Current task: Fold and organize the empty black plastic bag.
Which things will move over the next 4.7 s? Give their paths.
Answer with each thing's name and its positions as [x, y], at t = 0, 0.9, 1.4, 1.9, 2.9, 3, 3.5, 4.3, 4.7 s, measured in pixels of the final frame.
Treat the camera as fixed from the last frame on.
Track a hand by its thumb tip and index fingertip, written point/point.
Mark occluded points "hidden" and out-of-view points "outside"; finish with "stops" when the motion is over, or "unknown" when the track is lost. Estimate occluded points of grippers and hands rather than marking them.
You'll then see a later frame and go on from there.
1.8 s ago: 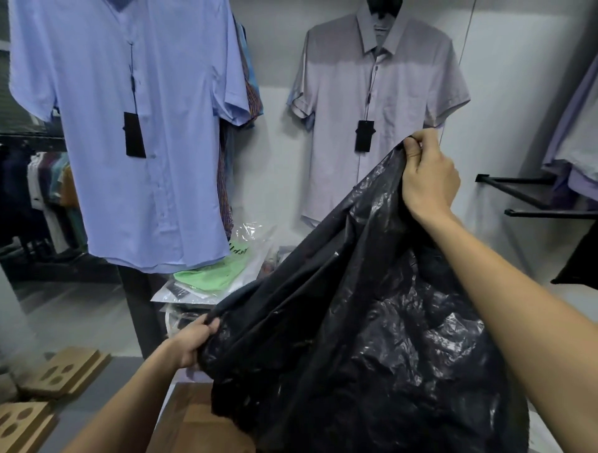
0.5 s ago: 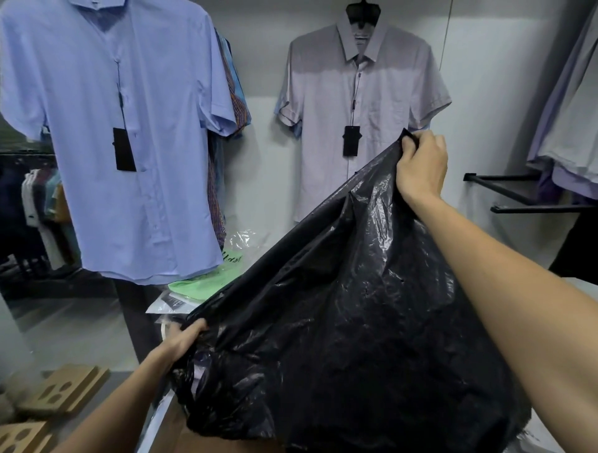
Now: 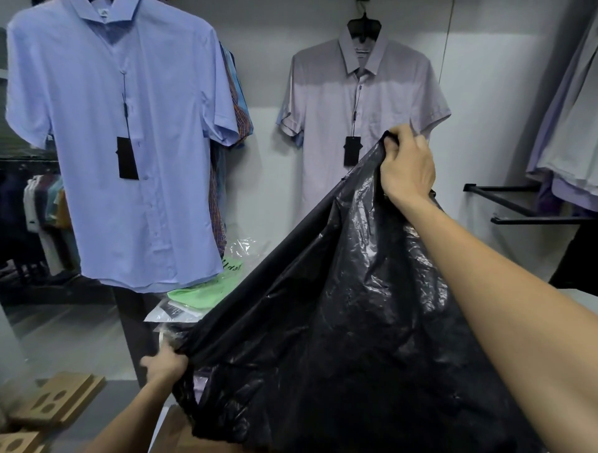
black plastic bag: [364, 332] [378, 322] [388, 325] [400, 323] [358, 337] [354, 334] [322, 330] [282, 331] [256, 330]
left hand: [183, 358]/[169, 351] [221, 300]/[211, 310] [208, 335]/[217, 325] [229, 368]/[236, 363] [300, 205]/[290, 211] [293, 206]/[278, 212] [267, 174]/[260, 155] [231, 155]/[231, 165] [201, 168]/[195, 183]
right hand: [395, 136]/[393, 132] [397, 125]/[390, 127] [447, 118]/[442, 124] [403, 109]/[398, 116] [304, 156]/[302, 154] [304, 172]/[304, 166] [307, 218]/[327, 212] [343, 228]/[354, 249] [369, 298]/[367, 280]

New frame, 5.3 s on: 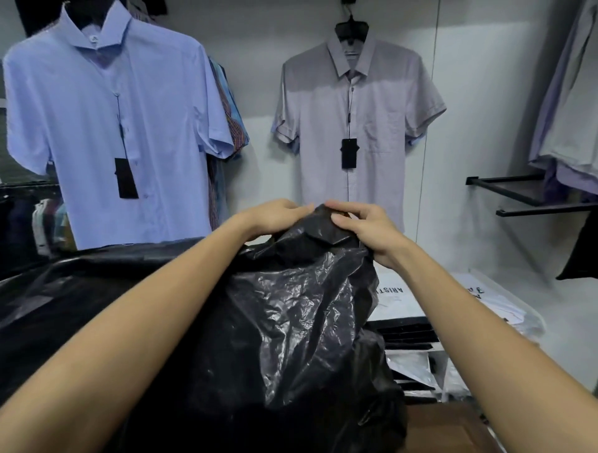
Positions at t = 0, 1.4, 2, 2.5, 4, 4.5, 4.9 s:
black plastic bag: [238, 346] [199, 352] [186, 338] [188, 375] [204, 344] [207, 343] [207, 334]
left hand: [317, 206]/[311, 224] [157, 134]/[158, 132] [131, 137]/[125, 130] [140, 166]/[137, 165] [124, 164]/[123, 159] [166, 152]/[170, 152] [173, 130]/[178, 134]
right hand: [330, 220]/[325, 200] [328, 380]/[308, 365] [351, 335]/[344, 341] outside/[378, 439] [358, 403]/[350, 375] [378, 451]/[382, 449] [353, 417]/[348, 424]

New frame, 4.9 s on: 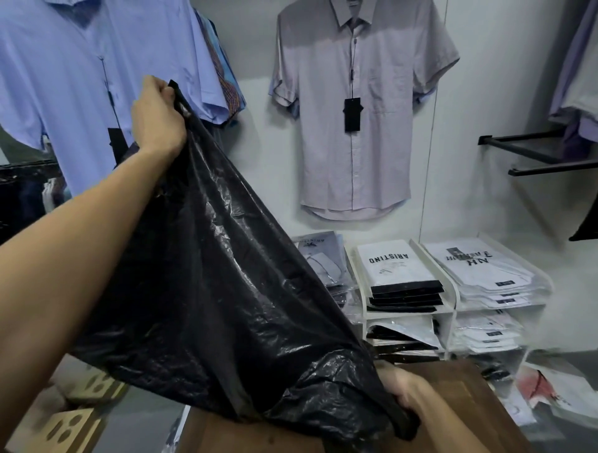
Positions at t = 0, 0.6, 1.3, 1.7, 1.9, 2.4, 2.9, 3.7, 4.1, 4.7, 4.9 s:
black plastic bag: [210, 299] [233, 299] [306, 286] [309, 262] [315, 264] [292, 249] [291, 242] [253, 243] [283, 278] [303, 272] [303, 273]
left hand: [159, 91]/[165, 96] [254, 122]/[254, 128] [191, 227]/[183, 218] [178, 144]/[155, 145] [179, 157]/[150, 141] [99, 77]/[118, 95] [55, 34]/[81, 51] [123, 36]/[135, 57] [229, 109]/[231, 121] [268, 89]/[284, 129] [282, 110]/[286, 120]
right hand: [355, 374]/[351, 379] [319, 230]/[318, 230] [362, 132]/[362, 148] [416, 118]/[414, 128] [453, 102]/[446, 112] [467, 79]/[456, 99] [458, 80]/[474, 81] [286, 139]/[287, 131] [230, 188]/[240, 192] [282, 149]/[282, 130] [283, 145]/[288, 124]

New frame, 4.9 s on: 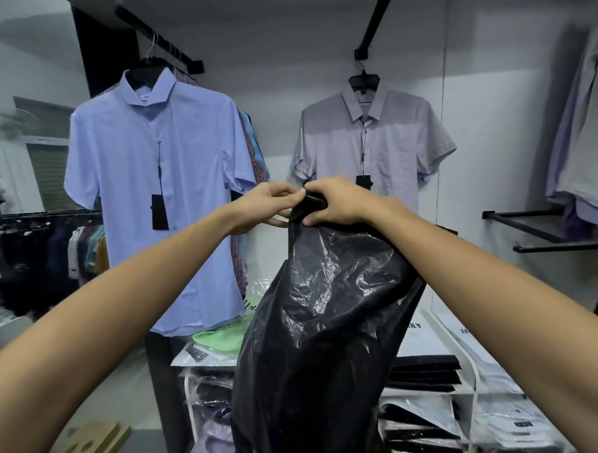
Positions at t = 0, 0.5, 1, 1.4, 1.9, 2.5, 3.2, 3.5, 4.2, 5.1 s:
black plastic bag: [318, 341] [289, 331] [271, 334] [286, 342] [272, 350] [305, 338] [312, 326] [319, 315] [320, 444] outside
left hand: [306, 195]/[308, 201] [266, 174]/[267, 174] [256, 177]/[254, 182] [273, 198]/[276, 183] [274, 195]/[255, 206] [294, 195]/[272, 193] [276, 280]/[275, 274] [271, 312]/[280, 298] [267, 380]/[271, 371] [281, 390]/[271, 385]
right hand: [304, 222]/[310, 205] [329, 232]/[352, 230] [331, 213]/[351, 220] [357, 231]/[374, 229] [361, 259]/[369, 268] [310, 212]/[314, 197] [321, 173]/[337, 187] [367, 149]/[374, 170] [433, 383]/[440, 387] outside

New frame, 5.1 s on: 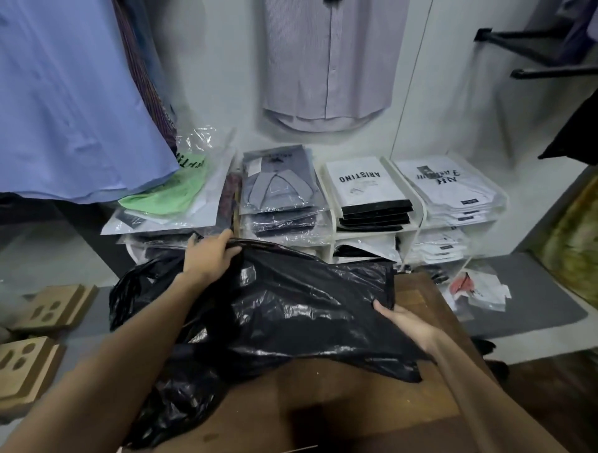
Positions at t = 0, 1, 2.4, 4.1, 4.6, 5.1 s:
black plastic bag: [271, 313] [290, 311] [306, 324] [289, 309] [287, 313] [287, 320]
left hand: [238, 246]/[226, 244] [240, 304]/[254, 292] [199, 295]/[207, 272] [301, 317]/[291, 293] [262, 352]/[260, 338] [180, 341]/[190, 343]
right hand: [372, 301]/[366, 307] [412, 314]/[420, 317] [389, 314]/[394, 300] [246, 292]/[239, 262] [234, 326]/[225, 312] [247, 343]/[244, 327]

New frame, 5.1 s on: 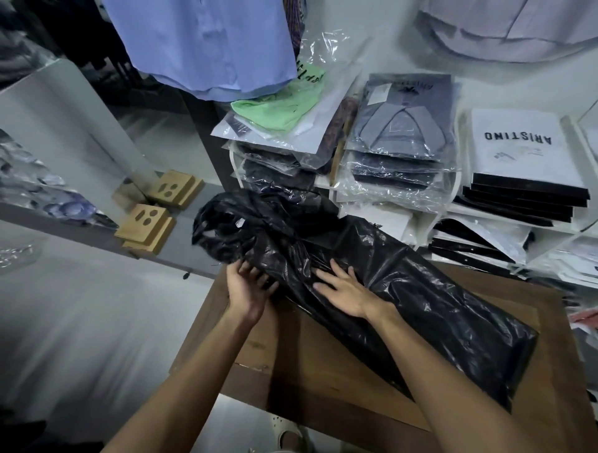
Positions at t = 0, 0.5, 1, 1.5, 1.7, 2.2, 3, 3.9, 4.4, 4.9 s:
black plastic bag: [360, 280] [375, 277] [378, 284] [382, 285] [377, 286] [381, 287] [374, 288] [350, 285] [353, 288] [367, 291]
left hand: [254, 258]/[263, 264] [296, 252]/[299, 241] [236, 250]/[252, 252] [244, 219]/[239, 204] [223, 227]/[222, 208] [244, 214]/[236, 202] [331, 280]/[344, 255] [420, 310]/[429, 282] [415, 330]/[423, 305] [413, 331]/[419, 307]
right hand: [313, 286]/[313, 268] [288, 280]/[294, 234] [287, 304]/[283, 256] [276, 308]/[286, 259] [278, 309]/[288, 262] [277, 291]/[286, 262] [345, 287]/[358, 269] [467, 336]/[492, 329] [501, 353]/[523, 379] [520, 360]/[540, 353]

